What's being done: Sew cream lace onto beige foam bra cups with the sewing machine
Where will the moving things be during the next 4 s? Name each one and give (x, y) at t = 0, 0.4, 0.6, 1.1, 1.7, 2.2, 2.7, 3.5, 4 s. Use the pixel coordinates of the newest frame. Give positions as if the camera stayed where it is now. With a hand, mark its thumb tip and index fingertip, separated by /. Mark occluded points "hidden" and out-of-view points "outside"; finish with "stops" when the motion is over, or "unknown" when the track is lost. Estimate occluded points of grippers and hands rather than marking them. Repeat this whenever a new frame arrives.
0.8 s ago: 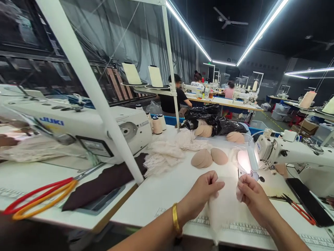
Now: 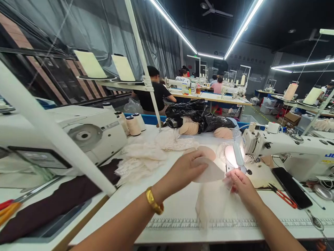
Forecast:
cream lace piece: (213, 202) (213, 204) (214, 213) (215, 165) (210, 168) (210, 168) (210, 168) (217, 159) (217, 159)
beige foam bra cup: (209, 170) (221, 176) (223, 182) (219, 162) (232, 176) (235, 178) (236, 178) (236, 170) (235, 168)
left hand: (205, 163)/(205, 165) (217, 176)/(216, 173) (228, 204)/(234, 185) (214, 163)/(209, 168) (229, 181)/(225, 186) (231, 179)/(230, 185) (232, 180)/(233, 184) (232, 174)/(230, 176) (233, 171)/(231, 173)
right hand: (231, 171)/(226, 178) (225, 180)/(226, 182) (227, 189)/(226, 194) (239, 170)/(228, 166) (245, 179)/(235, 180) (249, 183)/(240, 187) (247, 182)/(239, 185) (246, 178)/(238, 178) (245, 177)/(238, 176)

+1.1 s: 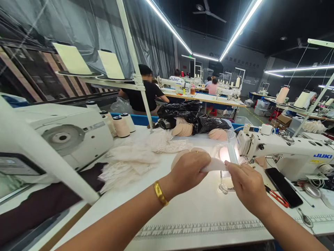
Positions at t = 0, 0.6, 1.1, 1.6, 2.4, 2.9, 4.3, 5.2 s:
cream lace piece: (209, 167) (204, 171) (204, 171) (204, 171) (211, 162) (211, 161) (217, 198) (221, 194)
beige foam bra cup: (213, 165) (226, 179) (229, 180) (230, 180) (230, 172) (230, 170) (227, 203) (229, 199)
left hand: (208, 166)/(203, 171) (223, 184)/(219, 189) (226, 181)/(225, 187) (227, 182)/(227, 186) (227, 176)/(224, 179) (228, 173)/(226, 175) (215, 184)/(218, 187) (227, 184)/(232, 186)
right hand: (233, 172)/(223, 168) (239, 181)/(229, 182) (243, 184)/(234, 189) (241, 184)/(233, 187) (240, 180)/(233, 180) (240, 178)/(232, 179) (234, 209)/(237, 189) (236, 211)/(240, 185)

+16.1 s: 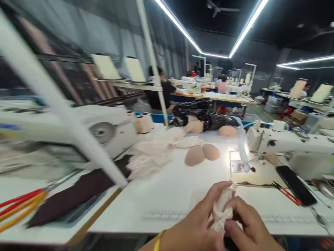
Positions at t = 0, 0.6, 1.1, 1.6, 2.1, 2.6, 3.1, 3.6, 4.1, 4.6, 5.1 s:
orange thread snips: (288, 194) (271, 186) (247, 185) (286, 192) stops
cream lace piece: hidden (212, 229) (198, 212) (180, 170) stops
cream lace piece: hidden (236, 197) (231, 197) (223, 203) (225, 202) (221, 203) (220, 201) (225, 207) (226, 210) (217, 162) (216, 163)
beige foam bra cup: (194, 156) (194, 156) (194, 156) (194, 156) (194, 156) (194, 156) (198, 154) (228, 183) (228, 191) (233, 175) (237, 174)
left hand: outside/(237, 201) (235, 199)/(238, 190) (215, 177)/(218, 173) (217, 193)/(210, 197) (225, 184)/(219, 182) (226, 180)/(214, 188) (195, 155)/(195, 160) (224, 176)/(221, 176) (233, 189)/(233, 182) (225, 183)/(226, 187) (233, 178)/(231, 184)
right hand: (226, 222)/(222, 218) (274, 187)/(273, 196) (249, 187)/(250, 193) (218, 244)/(216, 227) (234, 188)/(234, 185) (238, 182)/(240, 188) (232, 182)/(239, 188) (240, 176)/(238, 181) (241, 182)/(240, 176) (240, 179)/(237, 185) (248, 180)/(239, 182)

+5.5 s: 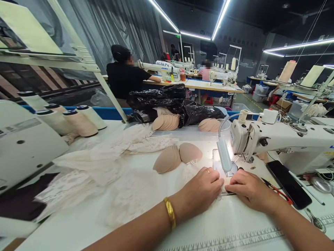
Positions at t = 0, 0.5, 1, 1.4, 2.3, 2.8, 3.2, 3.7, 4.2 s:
cream lace piece: (194, 169) (195, 166) (196, 161) (196, 160) (205, 207) (205, 206) (206, 198) (222, 218) (228, 208)
beige foam bra cup: (223, 183) (224, 180) (225, 173) (225, 171) (212, 220) (211, 223) (214, 213) (229, 195) (229, 186)
left hand: (218, 186)/(218, 190) (222, 181)/(220, 186) (225, 174)/(222, 180) (224, 170)/(222, 173) (193, 189)/(197, 190) (200, 198)/(204, 195) (210, 195)/(217, 188) (212, 205)/(215, 217) (220, 196)/(216, 205)
right hand: (235, 187)/(225, 192) (238, 184)/(227, 188) (239, 179)/(228, 180) (239, 179)/(229, 179) (230, 222)/(233, 196) (230, 222)/(236, 197) (235, 214)/(239, 186) (233, 178)/(231, 187) (239, 177)/(230, 181)

